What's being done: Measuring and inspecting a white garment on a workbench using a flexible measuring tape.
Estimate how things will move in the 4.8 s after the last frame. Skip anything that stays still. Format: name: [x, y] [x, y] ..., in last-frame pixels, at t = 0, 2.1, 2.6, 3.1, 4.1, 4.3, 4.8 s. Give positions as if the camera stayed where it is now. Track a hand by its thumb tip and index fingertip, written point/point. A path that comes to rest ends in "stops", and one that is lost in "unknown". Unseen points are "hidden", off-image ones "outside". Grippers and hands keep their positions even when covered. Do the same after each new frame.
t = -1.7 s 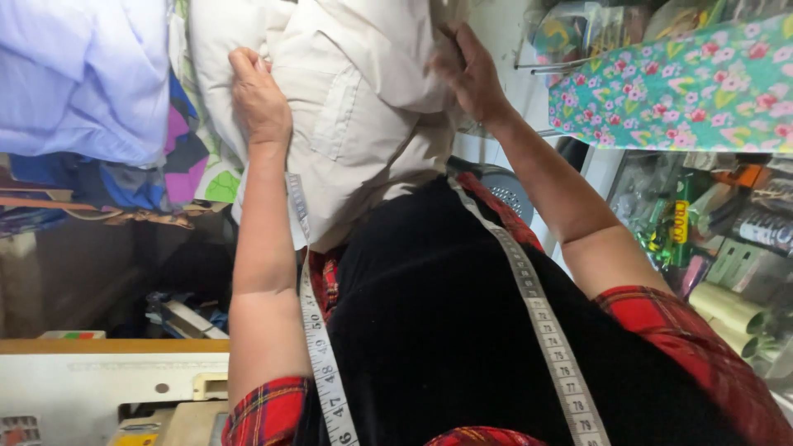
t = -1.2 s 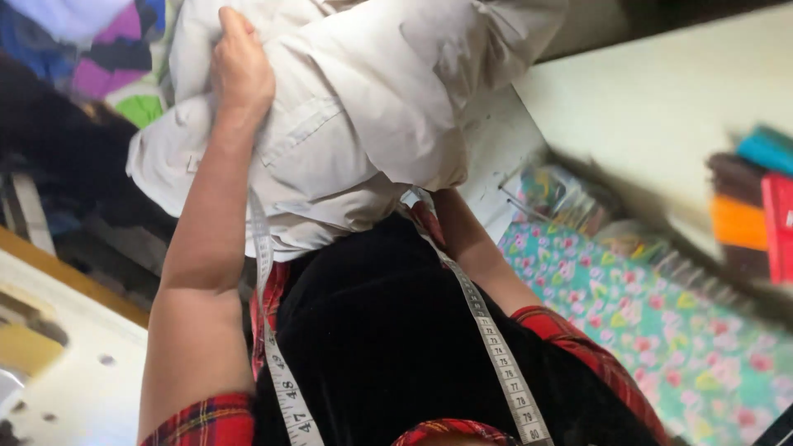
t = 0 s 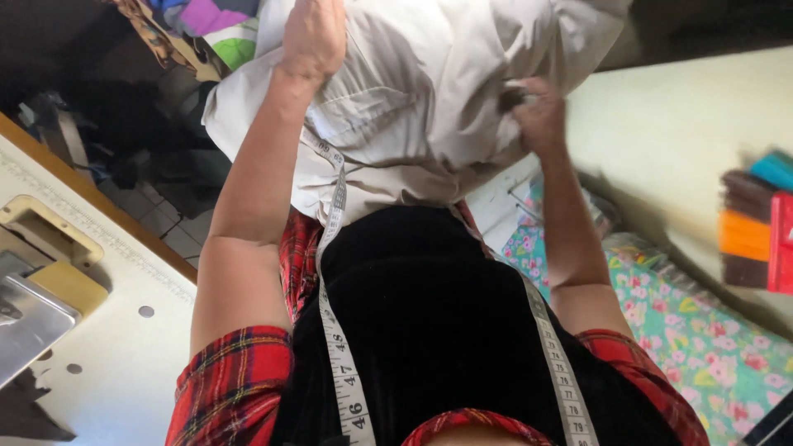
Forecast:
off-white garment: [403, 93] [429, 99] [412, 116] [407, 104] [381, 90] [382, 94] [371, 90]
right hand: [529, 106]/[527, 79] [425, 137]/[432, 83] [408, 117]/[405, 92] [392, 120]/[397, 87] [378, 122]/[410, 89] [386, 121]/[420, 93] [378, 113]/[398, 77]

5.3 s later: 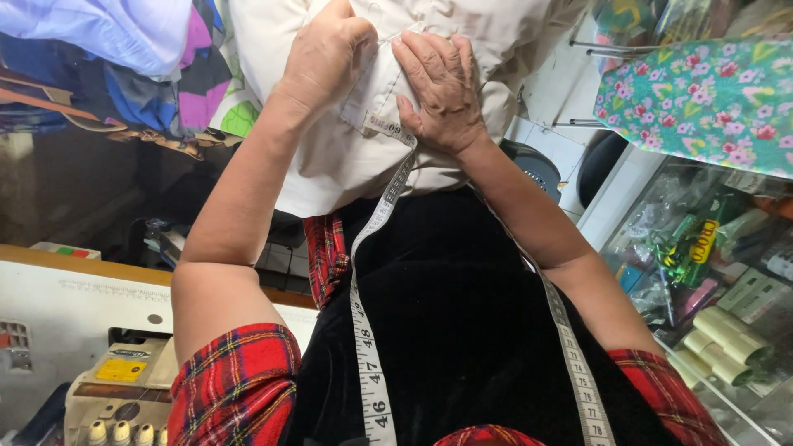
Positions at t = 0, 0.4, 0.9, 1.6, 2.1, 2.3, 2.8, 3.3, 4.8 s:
left hand: [369, 38]/[364, 52] [375, 34]/[366, 52] [369, 48]/[368, 53] [369, 37]/[371, 47] [366, 41]/[369, 52] [368, 41]/[368, 54] [357, 47]/[361, 49] [362, 39]/[368, 47] [375, 41]/[380, 46]

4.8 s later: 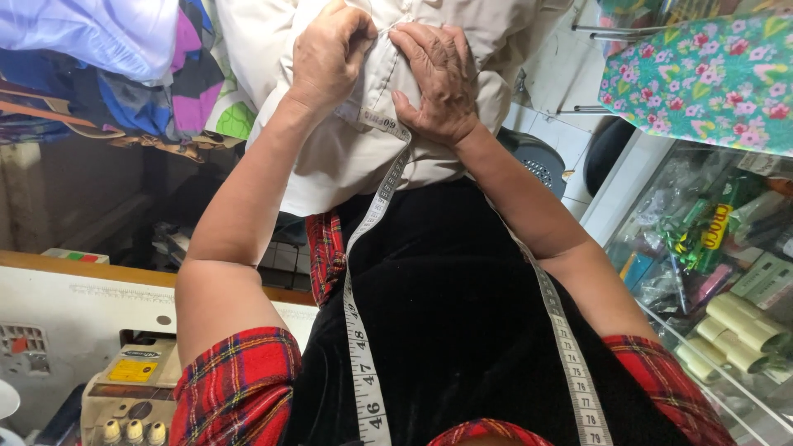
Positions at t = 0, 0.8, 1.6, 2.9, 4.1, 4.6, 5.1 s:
left hand: [365, 35]/[370, 40] [369, 26]/[369, 39] [368, 31]/[368, 41] [369, 21]/[367, 35] [349, 31]/[355, 36] [370, 21]/[369, 30] [387, 14]/[378, 26]
right hand: [392, 90]/[392, 33] [400, 92]/[393, 32] [412, 39]/[402, 19] [393, 26]/[392, 27] [389, 20]/[387, 25] stops

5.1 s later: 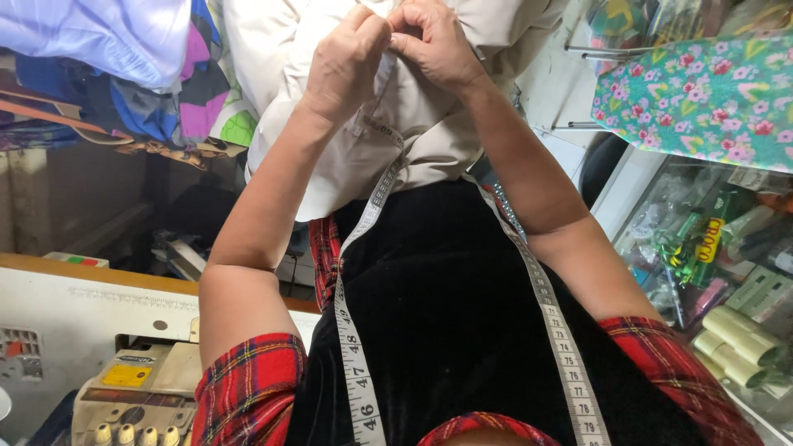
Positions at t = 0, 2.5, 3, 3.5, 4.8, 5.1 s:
off-white garment: [387, 87] [386, 80] [374, 97] [367, 105] [391, 70] [396, 65]
left hand: [384, 33]/[376, 44] outside/[401, 17] [349, 82]/[355, 71] [346, 87]/[353, 88] [386, 69]/[382, 44] [387, 72]/[384, 59]
right hand: [382, 38]/[385, 39] [372, 51]/outside unknown

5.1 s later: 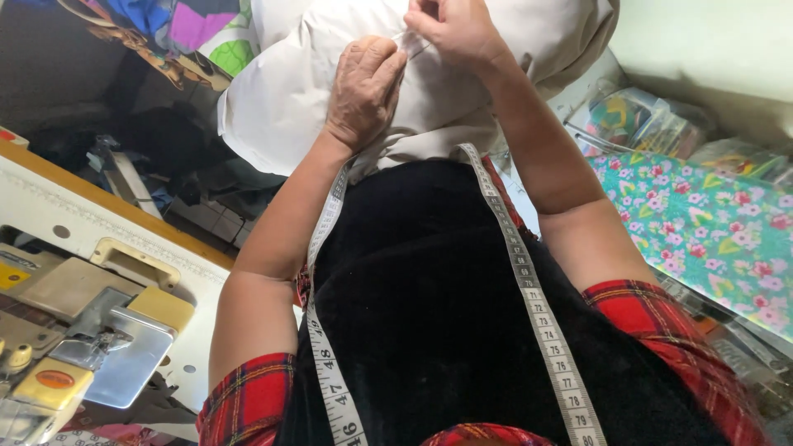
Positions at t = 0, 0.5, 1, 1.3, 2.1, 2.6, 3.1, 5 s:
left hand: [405, 66]/[406, 52] [402, 66]/[406, 51] [402, 66]/[408, 51] [401, 66]/[407, 51] [408, 65]/[405, 36] [408, 65]/[405, 37] [407, 67]/[404, 40] [388, 61]/[394, 56]
right hand: [409, 16]/[418, 26] [421, 9]/[432, 24] outside/[448, 14] outside/[460, 1] [436, 23]/[463, 9] [444, 14]/[448, 26] [456, 9]/[469, 14] [475, 21]/[468, 18]

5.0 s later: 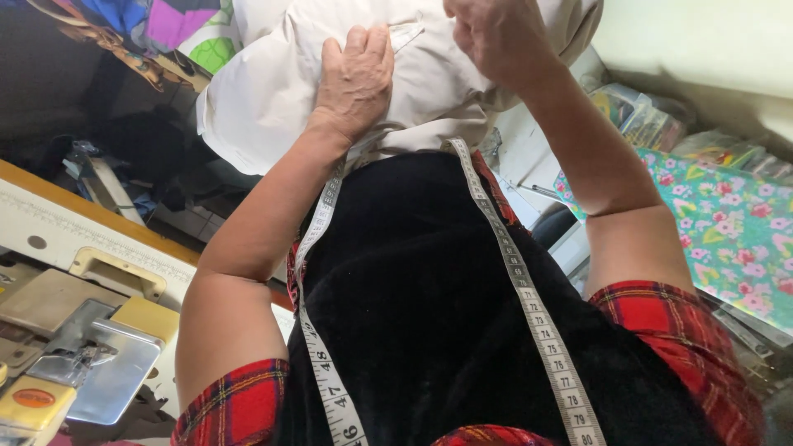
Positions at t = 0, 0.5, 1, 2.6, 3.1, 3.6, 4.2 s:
left hand: [374, 59]/[379, 55] [381, 60]/[384, 65] [376, 65]/[369, 28] [319, 51]/[318, 30] [354, 48]/[359, 30] [401, 11]/[417, 11] [379, 65]/[388, 56]
right hand: [461, 19]/[453, 16] [476, 27]/[482, 30] [422, 26]/[413, 5] unknown

